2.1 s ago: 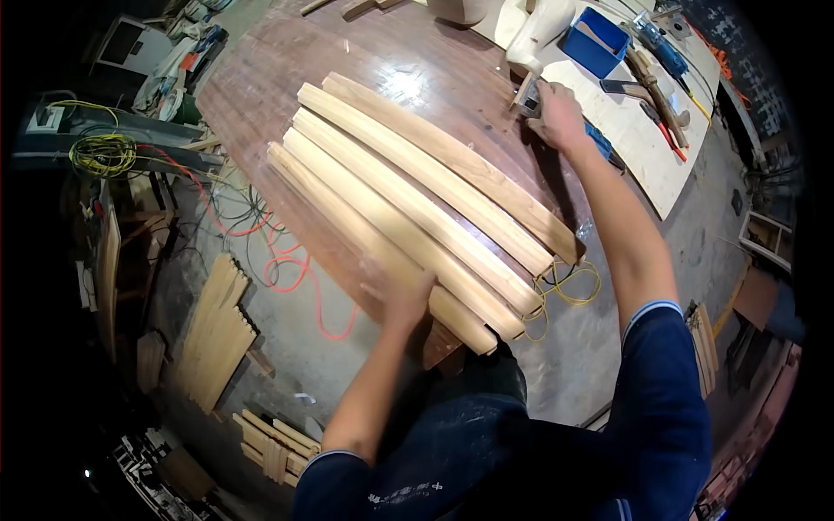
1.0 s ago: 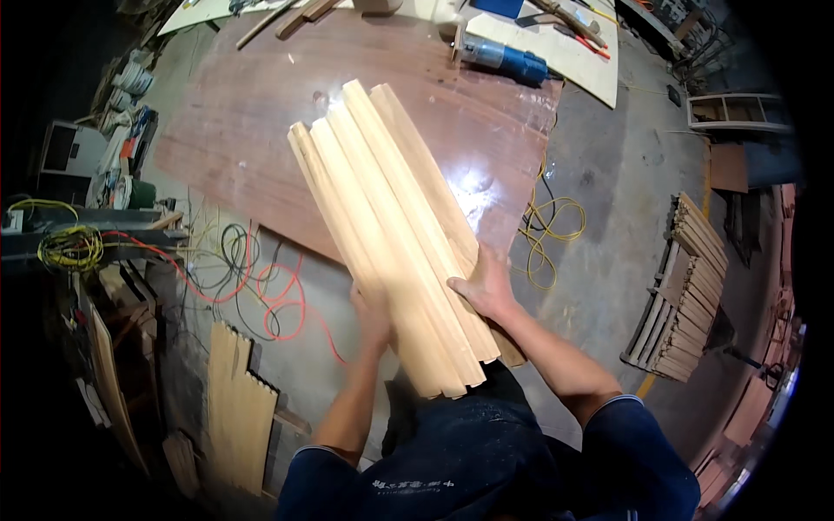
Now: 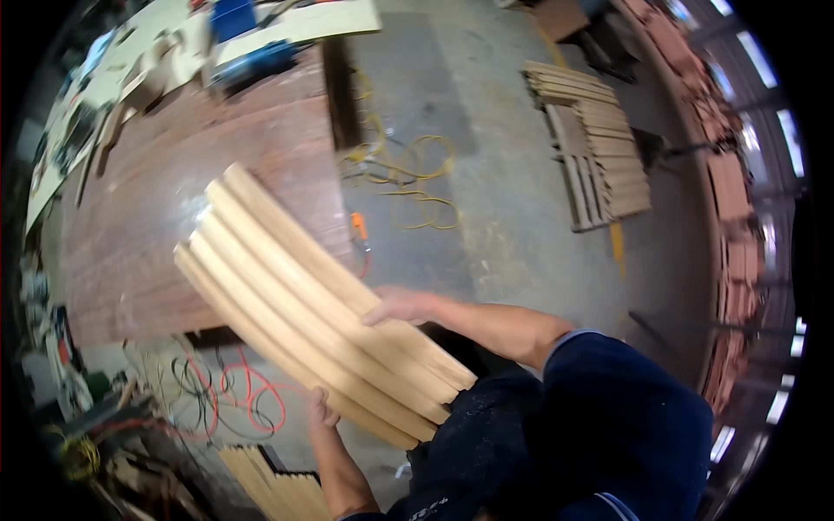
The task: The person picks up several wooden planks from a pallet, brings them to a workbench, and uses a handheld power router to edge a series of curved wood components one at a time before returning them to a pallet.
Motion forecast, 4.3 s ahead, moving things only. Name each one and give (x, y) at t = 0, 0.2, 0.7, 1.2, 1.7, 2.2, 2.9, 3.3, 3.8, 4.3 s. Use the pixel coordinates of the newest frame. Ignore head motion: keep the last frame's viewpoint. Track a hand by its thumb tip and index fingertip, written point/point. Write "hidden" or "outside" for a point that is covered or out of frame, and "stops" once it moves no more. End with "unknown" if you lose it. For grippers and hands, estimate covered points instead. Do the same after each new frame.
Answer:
bundle of curved wooden planks: (319, 319) (322, 309) (418, 234) (571, 166) (615, 161) (624, 162) (613, 156) (604, 157) (618, 180) (618, 180)
left hand: (313, 389)/(324, 371) (317, 383)/(321, 360) (407, 306)/(399, 284) (565, 188)/(550, 184) (620, 144)/(614, 148) (626, 138)/(620, 146) (608, 139)/(607, 144) (612, 148)/(607, 148) (568, 111)/(563, 109) (611, 144)/(603, 141)
right hand: (362, 319)/(353, 306) (370, 321)/(359, 306) (480, 270)/(463, 254) (595, 210)/(582, 203) (628, 188)/(617, 184) (639, 172)/(630, 175) (630, 164)/(625, 165) (618, 165)/(615, 172) (584, 175)/(578, 180) (611, 187)/(601, 196)

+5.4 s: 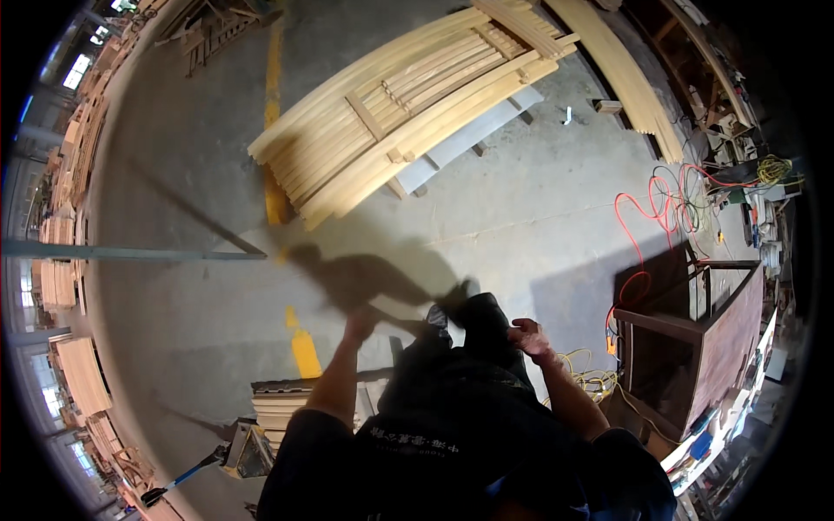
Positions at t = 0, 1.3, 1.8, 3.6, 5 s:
left hand: (379, 316)/(368, 306) (400, 107)/(403, 122) (406, 110)/(411, 118) (408, 110)/(395, 111) (414, 98)/(409, 100)
right hand: (510, 332)/(508, 330) (461, 134)/(465, 142) (436, 101)/(437, 108) (446, 88)/(441, 95) (452, 85)/(443, 93)

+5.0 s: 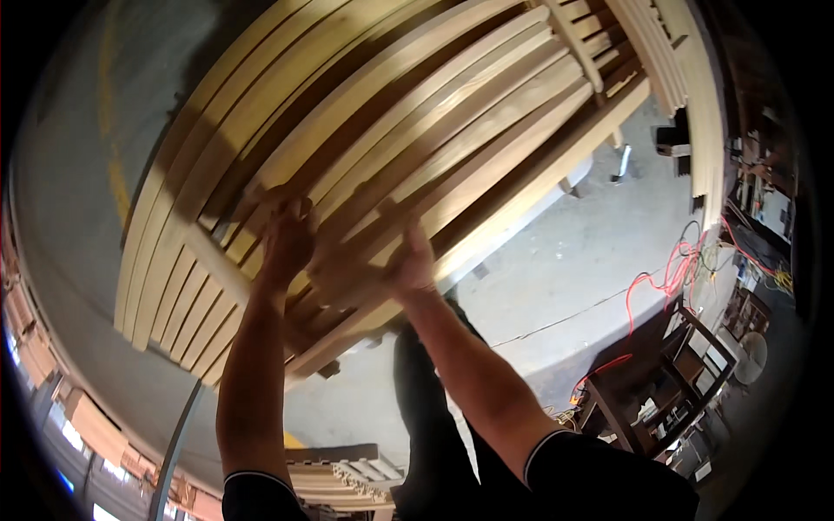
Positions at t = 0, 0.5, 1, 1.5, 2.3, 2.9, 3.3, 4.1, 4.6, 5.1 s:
bundle of curved wooden planks: (437, 150) (435, 145) (422, 159) (449, 185) (606, 519) (678, 513) (675, 502) (664, 481) (651, 467) (649, 471)
left hand: (317, 212)/(306, 201) (355, 165)/(336, 157) (349, 172)/(325, 153) (372, 246)/(371, 199) outside/(440, 476) outside/(632, 510) (650, 513)/(660, 485) (652, 480)/(655, 463) (625, 475)/(636, 455) (618, 475)/(632, 455)
right hand: (420, 214)/(392, 201) (400, 198)/(370, 186) (412, 206)/(372, 187) (438, 245)/(390, 216) (487, 502)/(456, 453) (604, 501)/(600, 481) (646, 502)/(651, 480) (645, 480)/(648, 465) (633, 464)/(627, 455) (630, 469)/(630, 472)

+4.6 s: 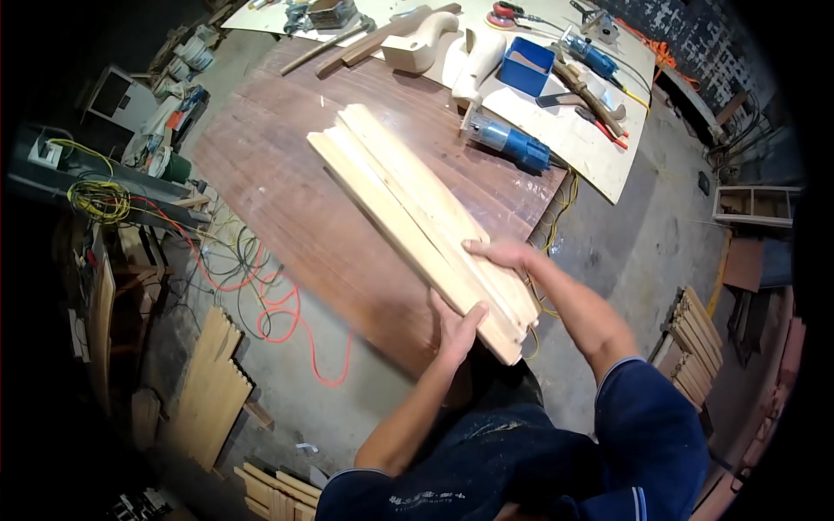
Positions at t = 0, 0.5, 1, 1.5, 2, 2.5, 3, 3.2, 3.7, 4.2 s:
blue handheld power router: (506, 139) (501, 133) (554, 172) (576, 376) (574, 411) (566, 391) (557, 396) (550, 401) (528, 366) (516, 362)
bundle of curved wooden planks: (424, 221) (442, 163) (457, 175) stops
curved wooden plank: hidden (385, 202) (392, 209) (392, 209) (392, 209) (392, 209) (409, 218) (413, 219) (395, 249) (386, 262)
curved wooden plank: hidden (427, 212) (442, 211) (442, 211) (442, 211) (442, 211) (447, 212) (453, 189) stops
left hand: (485, 305)/(437, 283) (504, 283)/(451, 264) (463, 284)/(447, 270) (510, 427)/(541, 379) (503, 425)/(548, 386) (503, 423)/(542, 377) (478, 285)/(487, 265) (470, 272)/(479, 242) (428, 291)/(438, 286) (434, 307)/(441, 296)
right hand: (462, 246)/(461, 258) (492, 152)/(499, 122) (544, 184)/(555, 149) (597, 351)/(607, 323) (627, 397)/(628, 375) (613, 371)/(612, 347) (580, 375)/(600, 353) (570, 381)/(589, 359) (503, 375)/(522, 357) (499, 376)/(515, 355)

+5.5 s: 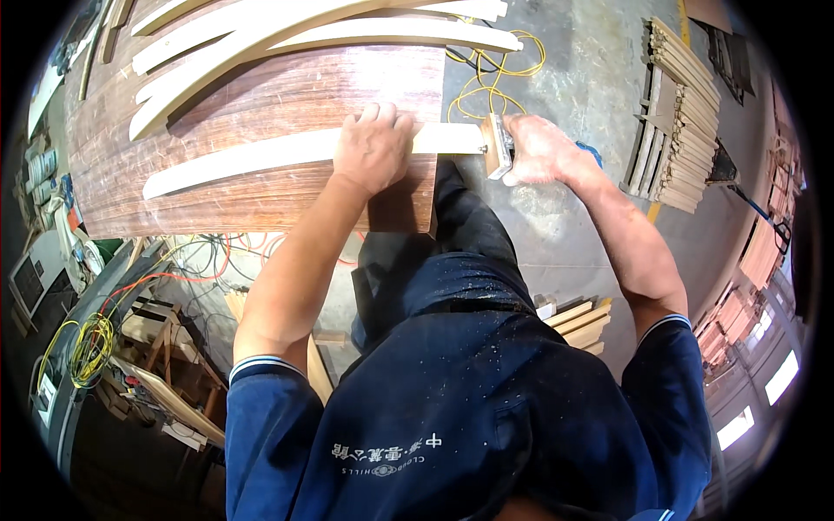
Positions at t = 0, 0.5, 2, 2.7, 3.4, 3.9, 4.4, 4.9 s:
blue handheld power router: (524, 148) (522, 145) (514, 130) (510, 127) (548, 150) (544, 168) (538, 166) (535, 139)
curved wooden plank: (317, 146) (316, 145) (318, 143) (321, 144) (308, 174) stops
curved wooden plank: (274, 26) (274, 26) (274, 26) (274, 26) (274, 26) (318, 2) (320, 117) (313, 120)
left hand: (402, 137)/(400, 132) (404, 140)/(404, 128) (405, 147)/(403, 137) (403, 152)/(414, 133) (398, 201)/(381, 142) (361, 23)/outside (325, 134)/(313, 95) (428, 120)/(421, 103)
right hand: (507, 173)/(511, 143) (512, 171)/(512, 141) (514, 154)/(507, 131) (505, 147)/(491, 132) (526, 161)/(524, 134) (522, 184)/(523, 149) (516, 190)/(519, 156) (510, 150)/(513, 123)

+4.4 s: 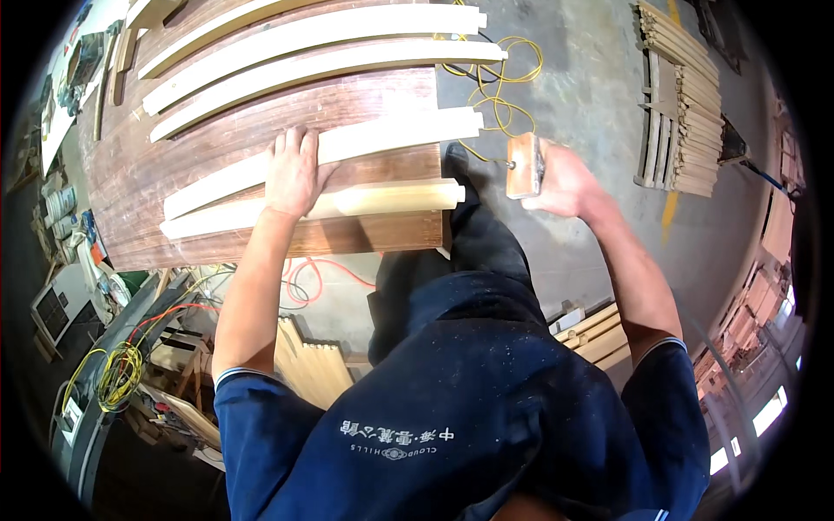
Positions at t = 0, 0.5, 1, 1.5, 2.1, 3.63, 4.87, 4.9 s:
blue handheld power router: (540, 169) (534, 143) (533, 143) (532, 140) (530, 132) (543, 137) (537, 143) (536, 144)
curved wooden plank: (323, 146) (320, 149) (320, 149) (321, 149) (323, 150) (308, 188) stops
curved wooden plank: (323, 60) (323, 60) (323, 60) (323, 60) (323, 60) (324, 67) (321, 148) (320, 149)
left hand: (334, 161)/(318, 125) (430, 138)/(421, 122) (437, 148)/(422, 126) (436, 148)/(424, 126) (434, 149)/(426, 127) (414, 69)/(398, 38) (389, 143)/(383, 128) (389, 144)/(383, 128)
right hand: (521, 195)/(519, 162) (511, 157)/(511, 130) (514, 152)/(513, 130) (507, 152)/(511, 128) (505, 147)/(508, 123) (532, 162)/(524, 129) (510, 159)/(508, 130) (511, 160)/(508, 130)

